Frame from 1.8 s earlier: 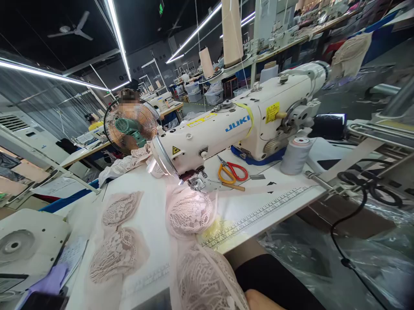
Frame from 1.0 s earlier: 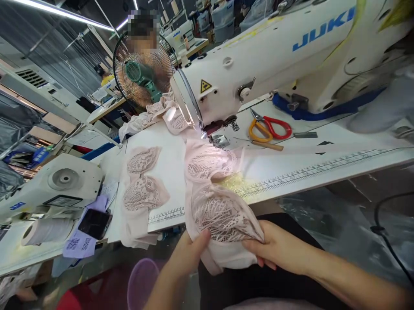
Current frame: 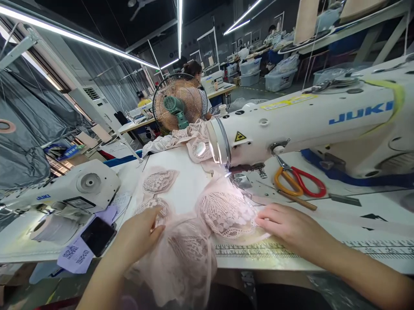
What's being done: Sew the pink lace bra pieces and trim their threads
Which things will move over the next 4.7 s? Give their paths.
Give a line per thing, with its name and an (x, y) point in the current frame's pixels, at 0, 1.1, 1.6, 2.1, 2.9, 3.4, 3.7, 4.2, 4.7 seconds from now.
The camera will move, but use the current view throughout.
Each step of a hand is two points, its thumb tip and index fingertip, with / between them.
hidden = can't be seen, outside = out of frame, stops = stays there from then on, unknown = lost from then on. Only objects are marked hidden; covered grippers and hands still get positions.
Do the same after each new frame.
pink lace bra piece: (204, 228) (222, 234) (222, 233) (222, 227) (219, 220) (218, 230) (219, 224) (218, 216) (216, 207)
left hand: (162, 223)/(164, 209) (227, 199)/(237, 196) (226, 194)/(235, 191) (227, 191)/(232, 190) (219, 204)/(228, 201) (235, 215)/(239, 212) (233, 204)/(234, 207) (227, 202)/(236, 200) (224, 192)/(233, 191)
right hand: (269, 220)/(259, 226) (269, 230)/(264, 234) (267, 225)/(258, 227) (263, 219)/(253, 220) (262, 218)/(249, 214) (258, 218)/(248, 214) (254, 213)/(245, 207) (263, 212)/(241, 194) (261, 213)/(241, 194)

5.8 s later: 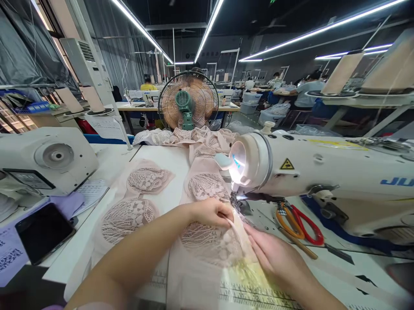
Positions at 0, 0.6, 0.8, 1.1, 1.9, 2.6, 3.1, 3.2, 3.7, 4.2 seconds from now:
pink lace bra piece: (208, 222) (214, 227) (215, 227) (217, 226) (215, 217) (216, 208) (219, 200) stops
left hand: (229, 227)/(230, 227) (217, 225)/(232, 215) (218, 229)/(226, 221) (220, 224)/(227, 211) (220, 210)/(224, 203) (235, 256)/(226, 213) (219, 225)/(216, 192) (218, 222)/(216, 191) (214, 207)/(214, 184) (211, 195)/(210, 178)
right hand: (252, 236)/(240, 224) (239, 248)/(244, 267) (244, 247)/(243, 255) (251, 245)/(237, 232) (246, 230)/(234, 220) (255, 249)/(243, 242) (249, 234)/(235, 220) (251, 238)/(235, 218) (250, 237)/(235, 214) (248, 236)/(236, 221)

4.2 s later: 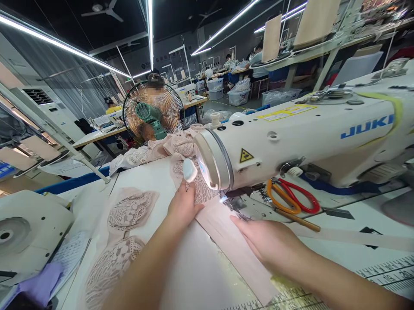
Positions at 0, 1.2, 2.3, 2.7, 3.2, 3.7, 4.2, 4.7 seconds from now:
pink lace bra piece: (208, 205) (199, 191) (199, 188) (197, 187) (192, 183) (195, 192) (200, 203) (200, 203)
red and orange scissors: (290, 195) (290, 195) (290, 195) (290, 195) (290, 195) (290, 195) (290, 195) (280, 187)
left hand: (200, 205)/(194, 187) (234, 260)/(231, 242) (228, 242)/(228, 225) (224, 225)/(221, 212) (212, 215)/(211, 211) unknown
right hand: (250, 237)/(234, 222) (260, 251)/(240, 236) (260, 238)/(234, 216) (264, 240)/(234, 214) (254, 240)/(231, 219) unknown

